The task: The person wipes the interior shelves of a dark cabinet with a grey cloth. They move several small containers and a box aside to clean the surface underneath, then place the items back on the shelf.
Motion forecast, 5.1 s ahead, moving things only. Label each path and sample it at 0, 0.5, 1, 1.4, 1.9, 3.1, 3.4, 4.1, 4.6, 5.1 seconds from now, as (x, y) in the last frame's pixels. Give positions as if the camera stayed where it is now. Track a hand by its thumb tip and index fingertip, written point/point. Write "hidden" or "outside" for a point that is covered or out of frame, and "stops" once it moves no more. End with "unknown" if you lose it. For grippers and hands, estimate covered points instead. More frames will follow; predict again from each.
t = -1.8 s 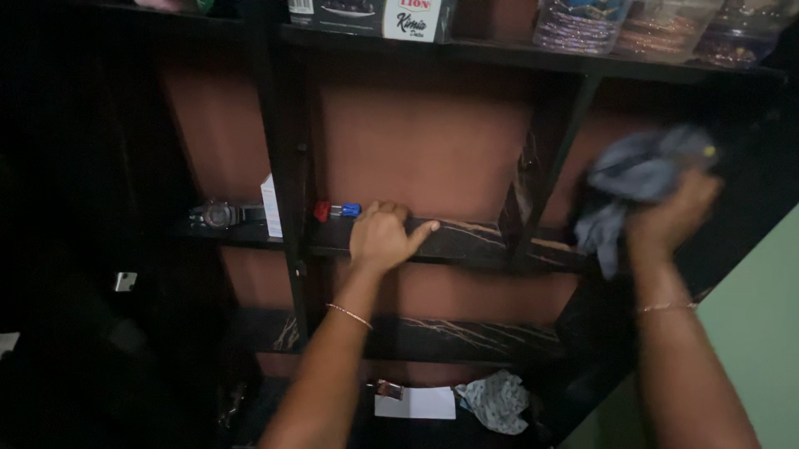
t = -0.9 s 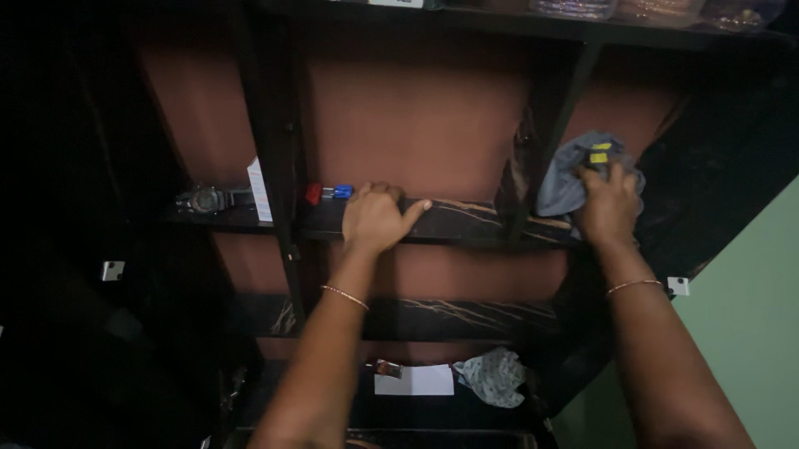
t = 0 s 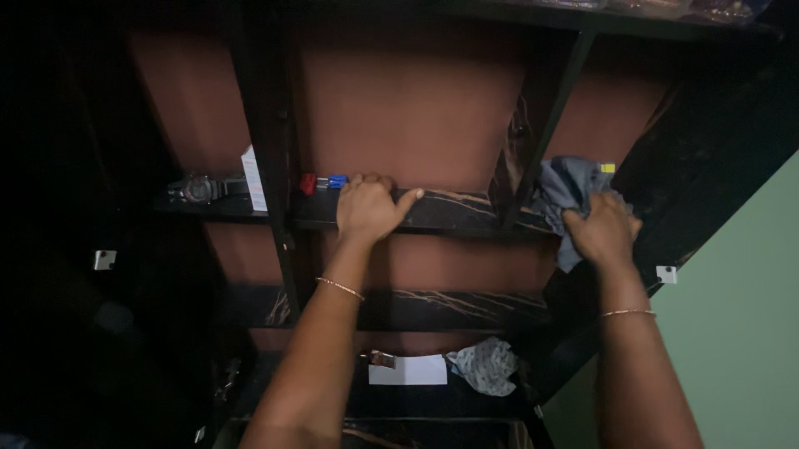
grey cloth with yellow tags: (571, 197) (544, 207) (601, 102) (530, 160) (486, 209) (330, 202) (322, 141) (265, 156) (299, 228) (433, 184)
left hand: (421, 190)/(389, 189) (421, 194)/(389, 193) (418, 195)/(386, 193) (416, 194)/(384, 194) (400, 186)/(385, 184) (286, 183)/(254, 151) (284, 186)/(258, 152) (275, 236)/(258, 219) (232, 184)/(198, 138) (326, 155)/(267, 110)
right hand: (565, 213)/(589, 194) (524, 240)/(546, 219) (577, 132)/(619, 108) (487, 188)/(548, 161) (451, 228)/(468, 218) (311, 230)/(318, 208) (308, 169)/(335, 139) (255, 183)/(253, 168) (294, 225)/(291, 213) (422, 226)/(426, 190)

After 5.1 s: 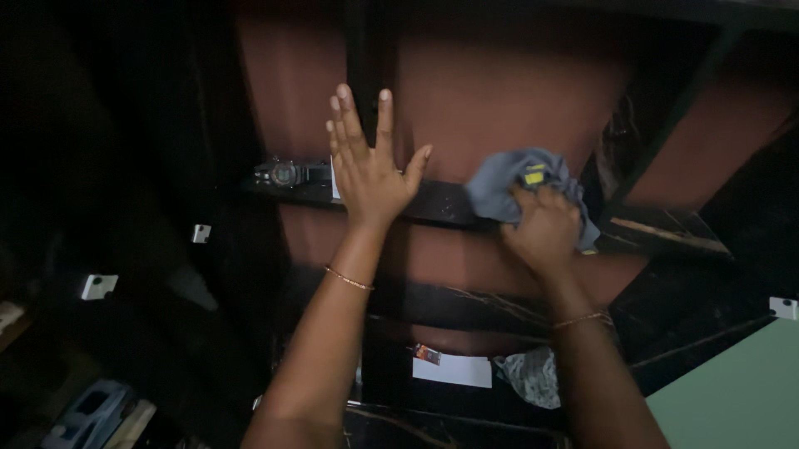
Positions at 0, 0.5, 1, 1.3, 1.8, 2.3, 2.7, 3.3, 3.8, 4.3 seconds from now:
grey cloth with yellow tags: (524, 183) (449, 178) (538, 190) (480, 182) (483, 184) (524, 190) (436, 176) (531, 194) (455, 188) (494, 200)
left hand: (429, 145)/(383, 95) (414, 143)/(381, 104) (403, 145)/(383, 110) (407, 151)/(380, 114) (391, 154)/(379, 127) (398, 169)/(377, 148) (384, 167)/(376, 144) (386, 171)/(380, 156) (385, 172)/(375, 149) (381, 165)/(375, 151)
right hand: (506, 226)/(516, 189) (410, 208)/(427, 194) (511, 217)/(530, 202) (445, 209)/(468, 190) (452, 215)/(476, 193) (486, 218)/(510, 200) (397, 200)/(422, 189) (508, 227)/(533, 209) (425, 210)/(447, 189) (495, 218)/(489, 199)

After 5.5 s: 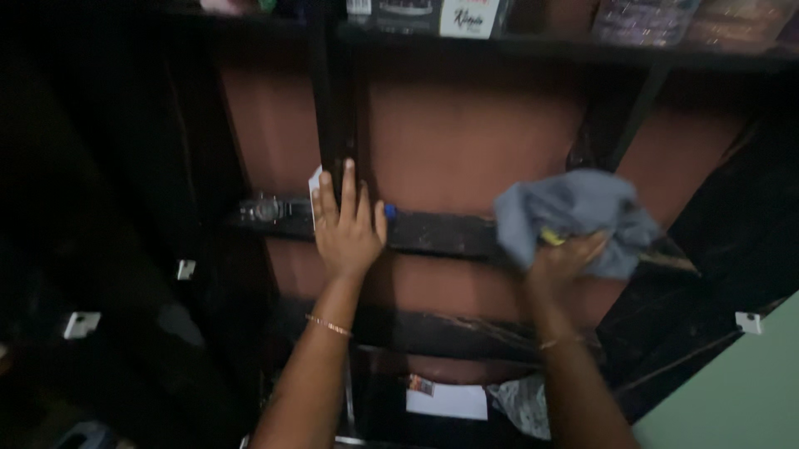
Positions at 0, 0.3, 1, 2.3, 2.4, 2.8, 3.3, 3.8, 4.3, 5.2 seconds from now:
grey cloth with yellow tags: (572, 218) (500, 212) (386, 230) stops
dark glasses case: hidden hidden hidden hidden outside (509, 232) (480, 226) (473, 221) stops
left hand: (379, 202)/(361, 184) (411, 226)/(378, 180) (409, 238)/(387, 203) (401, 237)/(386, 207) (393, 232)/(383, 208) (379, 225)/(397, 197) (393, 225)/(395, 212) stops
right hand: (535, 249)/(535, 247) (455, 241)/(471, 213) (449, 187)/(443, 167) (598, 26)/(637, 11) (608, 107)/(654, 83) (519, 252)/(557, 235) (511, 243)/(524, 221) (519, 189)/(532, 174) (546, 3)/outside (613, 199)/(644, 166)

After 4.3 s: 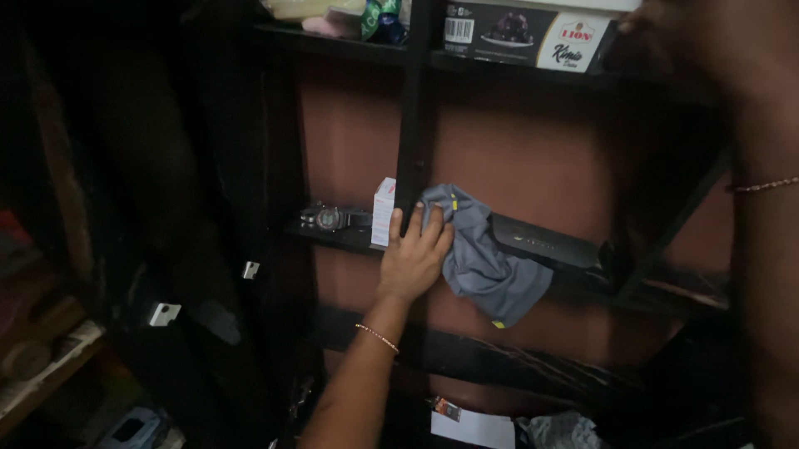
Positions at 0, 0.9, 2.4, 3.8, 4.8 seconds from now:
clear jewellery box with yellow lining: hidden (640, 117) (500, 214) stops
black Lion dates tub with white rim: (529, 32) (529, 32) (529, 32) (764, 278) (747, 275)
left hand: (443, 238)/(445, 223) (439, 239)/(442, 223) (431, 232)/(468, 211) stops
right hand: (633, 35)/(655, 13) (696, 235)/(733, 206) (538, 91)/outside (742, 339)/outside (730, 329)/(781, 279)

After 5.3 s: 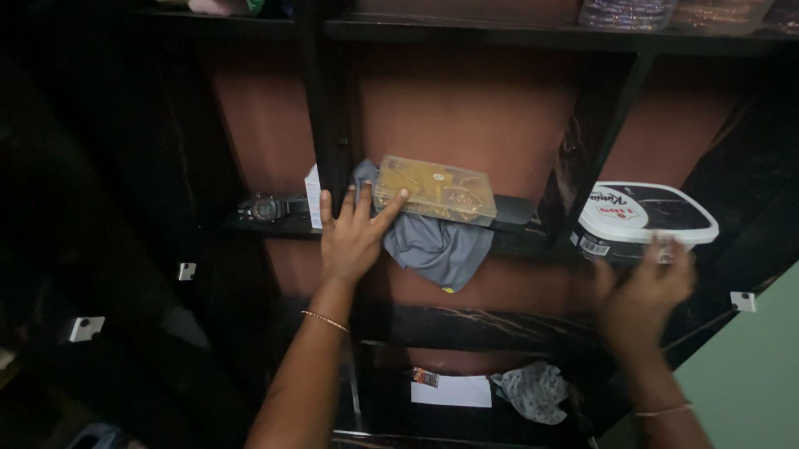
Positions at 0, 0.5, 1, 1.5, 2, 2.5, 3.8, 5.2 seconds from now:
dark glasses case: (512, 212) (512, 212) (512, 212) (512, 212) (512, 212) (512, 212) (472, 204) (642, 167)
clear jewellery box with yellow lining: (436, 190) (428, 186) (489, 209) (663, 210) (674, 214) (645, 200) (631, 205) (631, 205)
left hand: (372, 214)/(405, 188) (371, 213)/(402, 188) (371, 213)/(390, 180) (374, 212)/(387, 180) stops
right hand: (595, 266)/(655, 230) (451, 222)/(460, 187) (530, 246)/(527, 217) (717, 254)/(724, 232) (733, 258)/(731, 236) (703, 238)/(715, 210) (469, 228)/(508, 195) (654, 190)/(679, 148)

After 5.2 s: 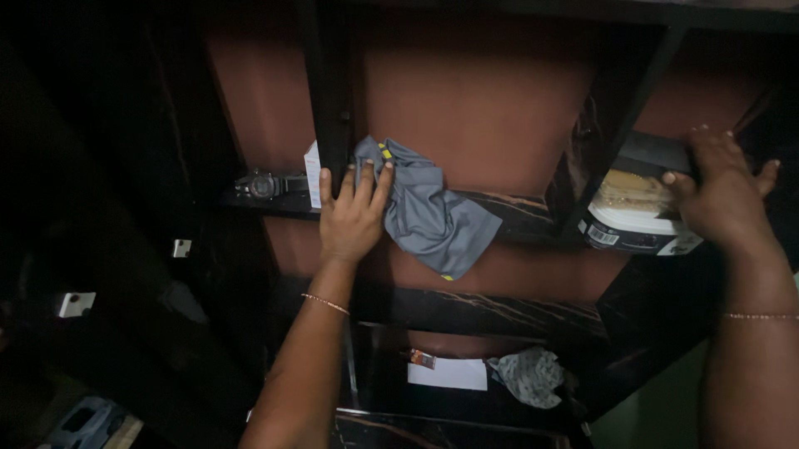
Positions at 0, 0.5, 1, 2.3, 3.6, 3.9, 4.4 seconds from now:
grey cloth with yellow tags: (431, 215) (431, 215) (420, 191) outside (483, 17) (511, 88) (484, 178)
dark glasses case: (662, 155) (689, 168) stops
left hand: (375, 195)/(386, 164) (374, 197)/(384, 167) (401, 215)/(391, 173) (399, 204)/(383, 168) (385, 196)/(376, 194) stops
right hand: (669, 181)/(699, 137) (454, 254)/(481, 198) (445, 209)/(456, 195) outside outside (525, 131)/(550, 70) (547, 207)/(556, 189)

